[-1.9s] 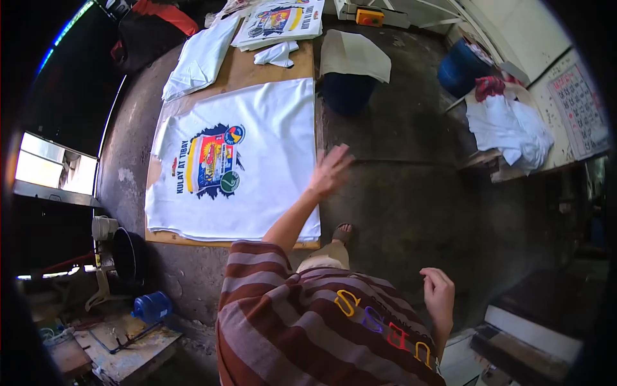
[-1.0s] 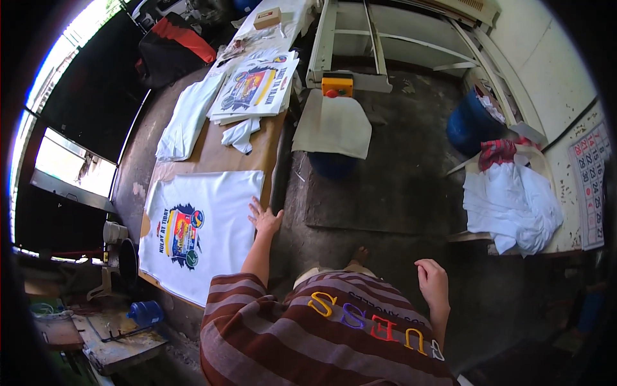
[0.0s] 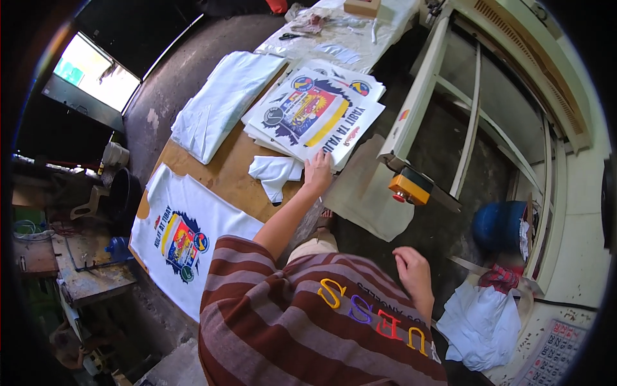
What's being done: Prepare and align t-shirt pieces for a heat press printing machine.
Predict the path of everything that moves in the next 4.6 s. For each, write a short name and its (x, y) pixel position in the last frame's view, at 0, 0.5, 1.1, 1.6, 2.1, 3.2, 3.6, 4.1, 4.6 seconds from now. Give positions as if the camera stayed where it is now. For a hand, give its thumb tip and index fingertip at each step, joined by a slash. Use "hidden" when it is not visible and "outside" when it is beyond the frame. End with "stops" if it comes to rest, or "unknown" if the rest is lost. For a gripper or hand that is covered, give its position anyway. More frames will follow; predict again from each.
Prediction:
printed transfer paper sheet: (314, 110) (315, 76) (252, 172) (255, 226) (246, 220) (222, 219) (222, 219) (222, 219) hidden
printed transfer paper sheet: hidden (327, 102) (327, 102) (312, 110) (314, 108) (302, 162) (272, 182) (235, 229) (243, 232)
printed transfer paper sheet: hidden hidden hidden hidden hidden hidden hidden (295, 123) (314, 110)
left hand: (324, 170)/(327, 154) (300, 116)/(302, 90) (211, 210)/(208, 204) (189, 231)/(187, 229) (184, 222)/(172, 225) (228, 183)/(250, 165) (227, 213)/(217, 199) (211, 259)/(198, 253) (234, 266)/(224, 263)
right hand: (400, 257)/(399, 254) (390, 215)/(388, 211) (347, 158)/(339, 148) (348, 157)/(341, 148) (345, 161)/(341, 152) (302, 45)/(300, 42) (289, 85)/(283, 98) (287, 189)/(263, 166) (326, 163)/(321, 153)

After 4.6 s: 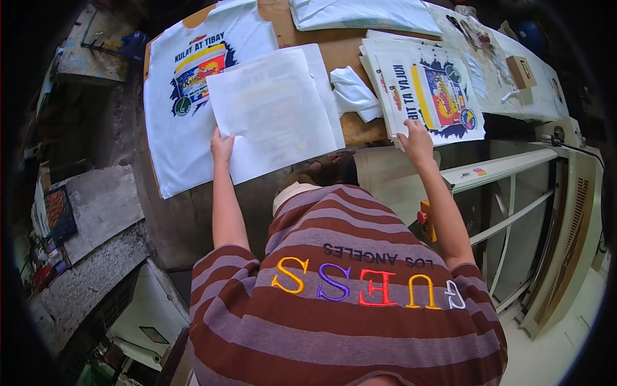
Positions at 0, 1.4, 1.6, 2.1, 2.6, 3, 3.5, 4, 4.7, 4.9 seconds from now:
printed transfer paper sheet: (434, 95) (434, 95) (435, 94) (366, 141) (417, 108) (388, 67) (261, 116) (278, 107) (294, 109) (294, 109)
printed transfer paper sheet: hidden hidden hidden (444, 90) (444, 90) (444, 90) (444, 90) (442, 93) (446, 96) (426, 142)
left hand: (232, 134)/(225, 124) (241, 120)/(230, 108) (248, 117)/(242, 103) (274, 59)/(294, 56) (323, 66)/(324, 57) (225, 62)/(219, 50) (225, 133)/(216, 131) (224, 118)/(203, 118) (289, 105)/(282, 93) (291, 72)/(294, 66)
right hand: (398, 136)/(403, 125) (402, 139)/(410, 131) (405, 135)/(410, 133) (390, 168)/(377, 161) (506, 87)/(484, 75) (418, 134)/(424, 76) (387, 149)/(384, 132) (400, 145)/(411, 131) (418, 128)/(419, 127) (414, 166)/(411, 159)

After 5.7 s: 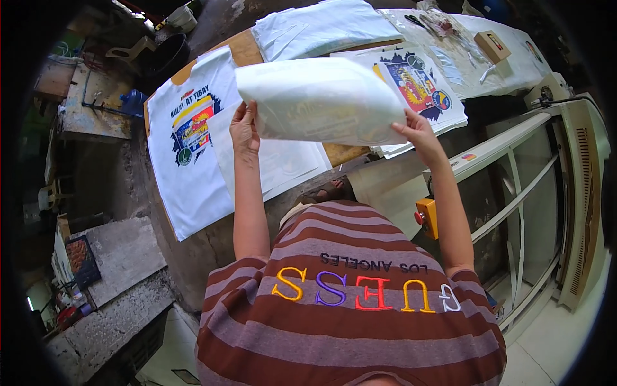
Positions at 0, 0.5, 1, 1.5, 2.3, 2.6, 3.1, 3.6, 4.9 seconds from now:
printed transfer paper sheet: (320, 101) (287, 154) (279, 165) (265, 159) (257, 150) (257, 147) (300, 115) (403, 106) (423, 119)
left hand: (252, 104)/(251, 100) (246, 175)/(238, 178) (242, 186)/(237, 183) (219, 180)/(213, 175) (228, 173)/(208, 171) (230, 174)/(207, 172) (219, 176)/(212, 178) (265, 172)/(242, 164) (443, 254)/(445, 261)
right hand: (395, 124)/(390, 111) (349, 177)/(349, 171) (345, 182)/(348, 178) (327, 175)/(327, 175) (320, 169)/(323, 171) (302, 172)/(306, 164) (362, 125)/(359, 121) (451, 133)/(452, 130) (386, 271)/(395, 265)

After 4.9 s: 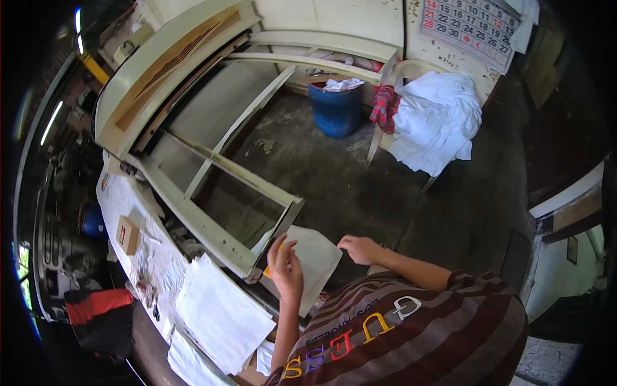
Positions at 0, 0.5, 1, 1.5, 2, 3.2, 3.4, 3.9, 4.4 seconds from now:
left hand: (291, 252)/(295, 244) (408, 139)/(381, 109) (461, 197)/(452, 193) (425, 145)/(417, 150) (342, 71)/(327, 67) (389, 75)/(361, 76) (381, 91)/(355, 92) (288, 201)/(282, 203) (220, 233)/(218, 244)
right hand: (350, 252)/(340, 248) (443, 154)/(433, 148) (453, 182)/(437, 181) (434, 145)/(440, 161) (318, 70)/(304, 78) (367, 75)/(344, 91) (355, 92)/(338, 108) (314, 174)/(300, 181) (356, 117)/(351, 119)

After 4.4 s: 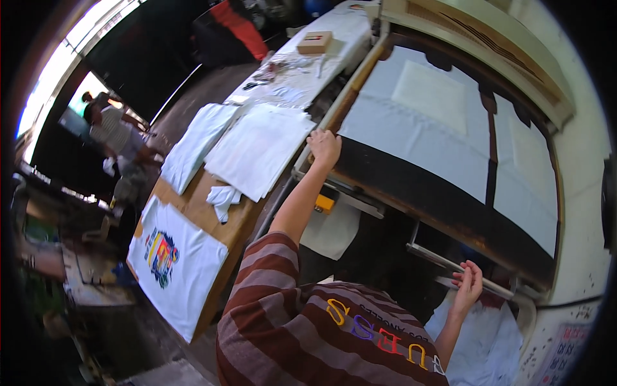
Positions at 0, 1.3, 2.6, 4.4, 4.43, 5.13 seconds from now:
faded white transfer sheet: (431, 95) (431, 95) (389, 195) (280, 262) (284, 263) (314, 219)
faded white transfer sheet: (528, 159) (528, 159) (471, 158) (296, 259) (298, 261) (327, 219)
white t-shirt panel: (419, 116) (397, 173) (378, 159) stops
white t-shirt panel: (525, 174) (526, 188) (492, 217) stops
left hand: (339, 138)/(329, 137) (289, 195)/(285, 195) (357, 255)/(357, 248) (258, 296)/(256, 291) (264, 293)/(260, 288) (302, 246)/(292, 242)
right hand: (469, 267)/(468, 261) (499, 204)/(500, 207) (490, 205)/(488, 201) (325, 271)/(325, 259) (330, 272)/(330, 260) (352, 229)/(355, 223)

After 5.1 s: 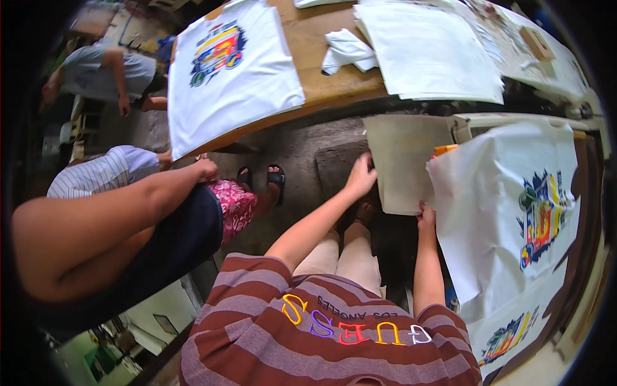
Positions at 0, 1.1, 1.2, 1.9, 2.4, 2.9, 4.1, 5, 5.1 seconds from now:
faded white transfer sheet: (407, 162) (396, 182) (398, 188) (406, 201) stops
white t-shirt panel: (506, 333) (506, 333) (506, 333) (506, 333) (506, 333) (492, 327) (516, 331) (511, 213) (514, 219)
left hand: (371, 172)/(365, 157) (331, 249)/(333, 242) (322, 257)/(325, 250) (289, 294)/(292, 289) (373, 292)/(378, 286) (437, 317)/(439, 310) (543, 284)/(547, 283) (430, 148)/(423, 148) (435, 157)/(427, 157)
right hand: (417, 200)/(423, 197) (421, 199)/(432, 193) (415, 209)/(425, 200) (348, 307)/(347, 297) (442, 365)/(445, 360) (435, 376)/(437, 371) outside (463, 322)/(463, 323) (462, 321)/(462, 319)

